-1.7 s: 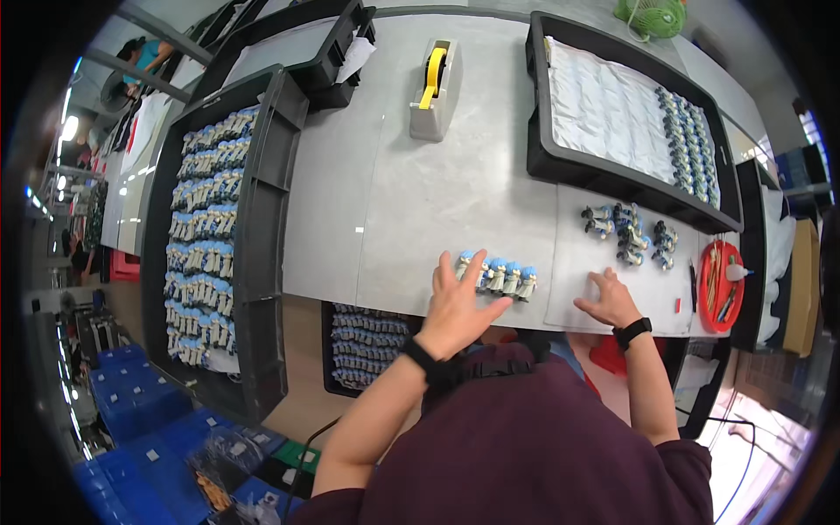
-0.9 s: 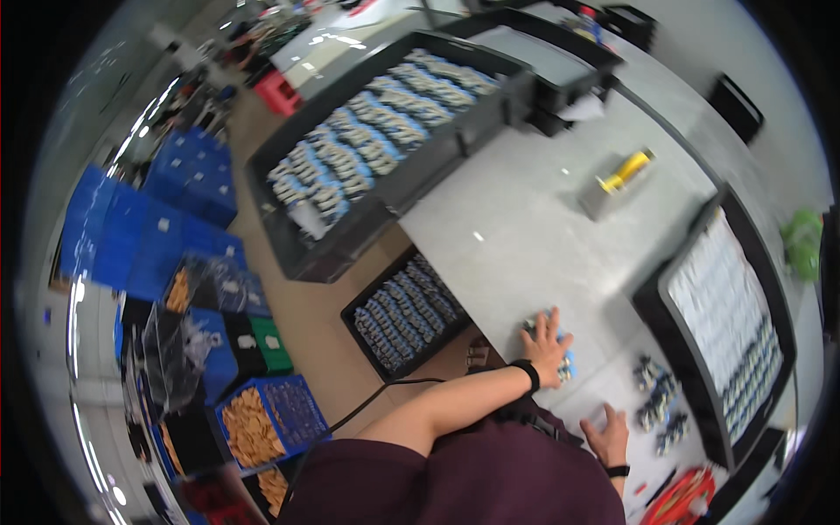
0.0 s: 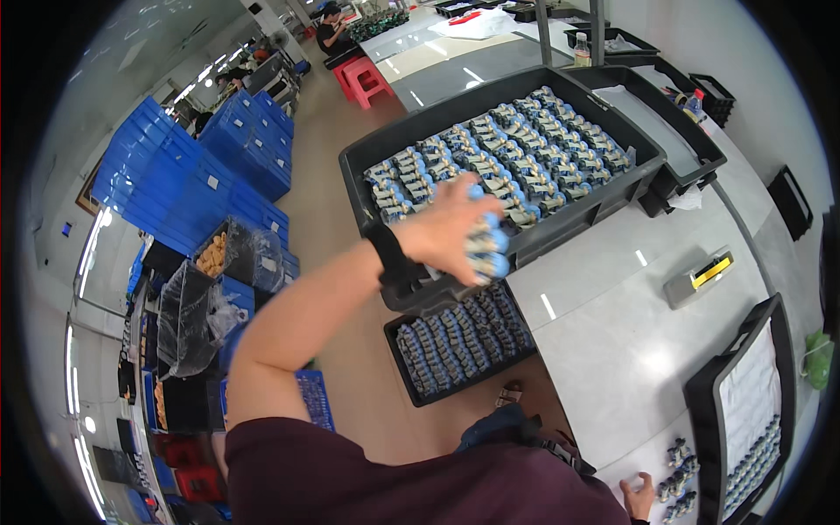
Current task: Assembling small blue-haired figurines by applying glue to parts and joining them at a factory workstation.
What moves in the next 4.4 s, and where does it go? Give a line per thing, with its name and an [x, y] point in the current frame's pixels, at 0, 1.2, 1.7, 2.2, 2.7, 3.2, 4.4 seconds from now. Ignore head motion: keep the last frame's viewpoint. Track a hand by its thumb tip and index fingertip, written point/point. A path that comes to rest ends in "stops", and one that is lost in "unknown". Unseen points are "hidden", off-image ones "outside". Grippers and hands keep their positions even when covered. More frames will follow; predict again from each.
bunch of blue-haired figurines: [483, 236] [409, 225] stops
left hand: [476, 289]/[505, 227] [398, 223]/[400, 210] [391, 250]/[392, 237] [410, 229]/[414, 215] [397, 221]/[401, 217] [363, 183]/[364, 174] [369, 197]/[365, 186]

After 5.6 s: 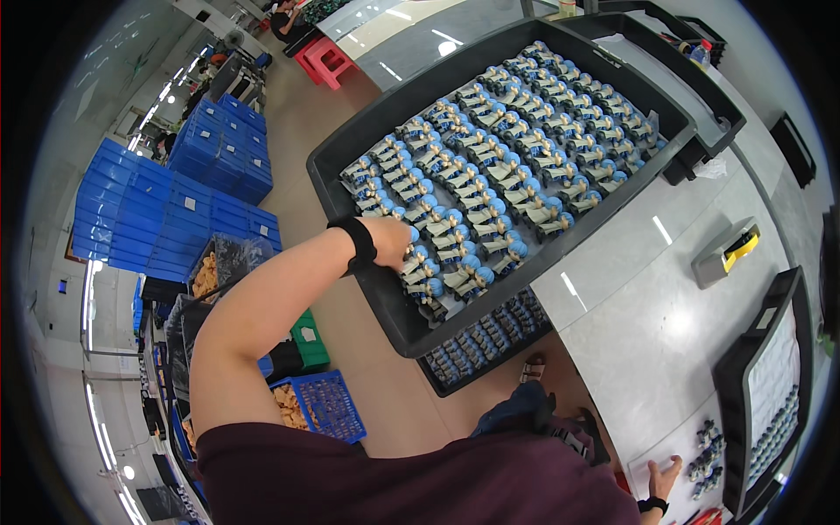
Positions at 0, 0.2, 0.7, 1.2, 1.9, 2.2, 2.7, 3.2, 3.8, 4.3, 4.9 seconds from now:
blue-haired figurine: hidden hidden hidden hidden [700, 435] [700, 435] [701, 428] [691, 467] [668, 412] [433, 295] [440, 296]
left hand: [399, 265]/[389, 253] [402, 251]/[395, 240] [408, 263]/[392, 245] [402, 284]/[399, 266] [637, 399]/[632, 403] [656, 453]/[659, 447] [694, 429]/[705, 427] [688, 479]/[690, 466] [660, 422]/[665, 404] [418, 307]/[417, 286] [427, 301]/[422, 296]
right hand: [652, 467]/[674, 458] [652, 467]/[674, 459] [653, 467]/[674, 458] [652, 466]/[674, 457] [641, 458]/[665, 454] [641, 470]/[662, 461] [641, 502]/[645, 493] [675, 485]/[687, 467] [652, 434]/[672, 416] [643, 442]/[666, 417] [640, 444]/[663, 420]

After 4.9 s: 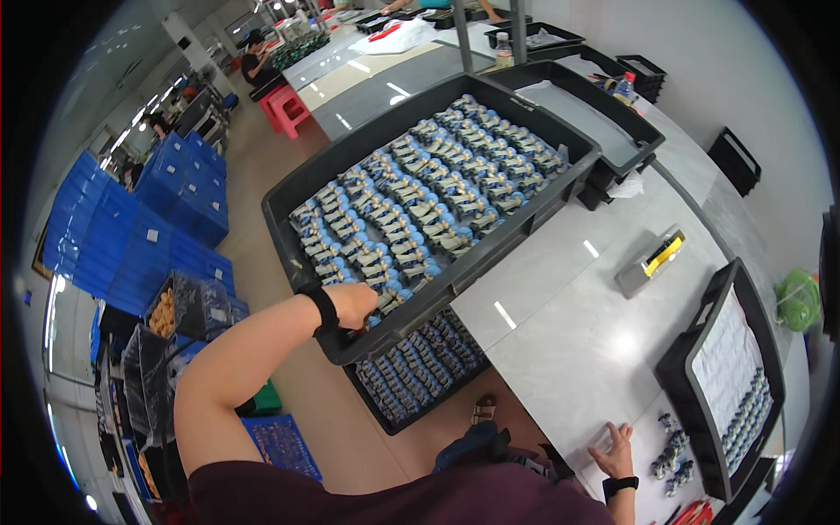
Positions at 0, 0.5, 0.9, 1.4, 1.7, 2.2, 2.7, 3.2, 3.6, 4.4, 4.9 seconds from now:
white paper sheet: [742, 518] [742, 518] [742, 518] [742, 518] [742, 518] [742, 517] hidden [756, 439] [685, 231] [408, 204] [426, 198]
left hand: [358, 324]/[354, 319] [353, 328]/[351, 328] [508, 296]/[477, 296] [578, 466]/[586, 459] [622, 479]/[625, 471] [660, 508]/[665, 499] [734, 492]/[739, 474] unknown
right hand: [592, 452]/[612, 427] [587, 453]/[606, 427] [583, 448]/[604, 425] [682, 492]/[661, 496] unknown

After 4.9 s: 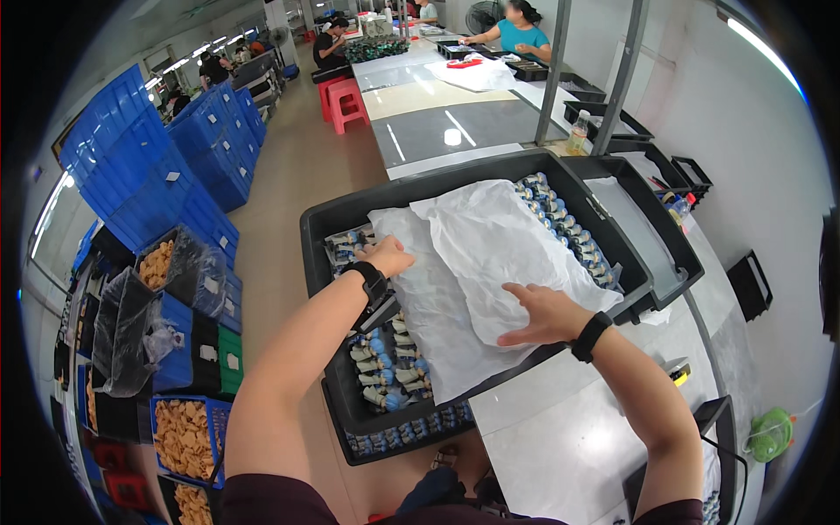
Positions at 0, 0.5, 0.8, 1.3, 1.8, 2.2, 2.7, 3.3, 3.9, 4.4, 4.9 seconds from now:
white paper sheet: [479, 276] [474, 275] [467, 272] [477, 274] [476, 269] [483, 271] [463, 279] [454, 237] stops
left hand: [410, 265]/[398, 250] [400, 260]/[394, 247] [390, 272]/[379, 247] [344, 274]/[338, 240] [329, 293]/[325, 265] [336, 275]/[344, 242] [373, 308]/[363, 242] [376, 365]/[379, 320] [474, 305]/[474, 282] [548, 197]/[539, 174] [548, 186]/[538, 167]
right hand: [508, 343]/[505, 290] [481, 314]/[488, 293] [461, 351]/[447, 326] [586, 237]/[562, 215] [613, 242]/[608, 234] [592, 214]/[594, 208] [524, 218]/[535, 190] [575, 248]/[574, 224] [628, 334]/[631, 303] outside outside

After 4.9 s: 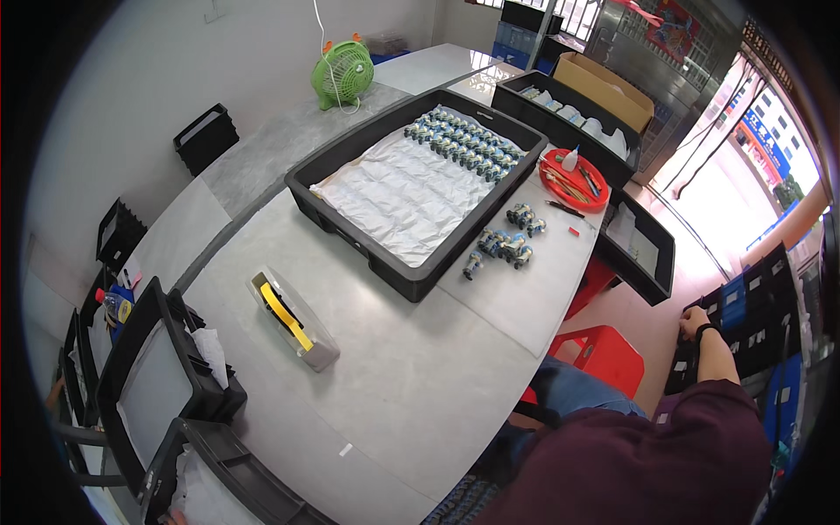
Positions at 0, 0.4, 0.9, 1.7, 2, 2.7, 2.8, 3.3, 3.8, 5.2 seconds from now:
blue-haired figurine: [472, 265] [472, 265] [472, 265] [474, 279] [487, 274] [522, 290] [533, 295] [466, 381] [496, 370] [496, 370]
blue-haired figurine: hidden hidden hidden hidden hidden hidden hidden hidden [494, 237] [545, 273]
right hand: [682, 323]/[681, 323] [628, 275]/[629, 288] [586, 328]/[588, 330] [561, 372]/[557, 368] [551, 337]/[545, 333] [600, 280]/[594, 279] [588, 281]/[584, 281] [560, 285]/[554, 285] [562, 288]/[556, 287] [560, 280]/[546, 276]

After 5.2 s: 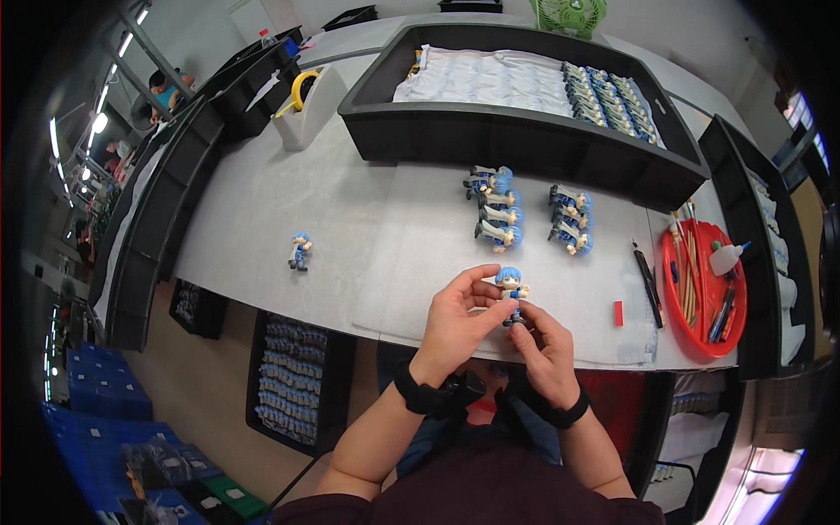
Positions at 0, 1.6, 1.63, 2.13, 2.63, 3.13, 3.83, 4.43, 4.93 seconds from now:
blue-haired figurine: [509, 293] [507, 298] [507, 300] [512, 322] [514, 325] stops
left hand: [511, 305]/[499, 270] [509, 315]/[497, 277] [508, 316]/[496, 278] [506, 339]/[514, 300] [506, 339]/[516, 304] [509, 345]/[517, 307] stops
right hand: [515, 328]/[514, 305] [517, 330]/[514, 309] [518, 331]/[514, 308] [541, 311]/[527, 294] [532, 322]/[523, 305] [531, 328]/[526, 307] stops

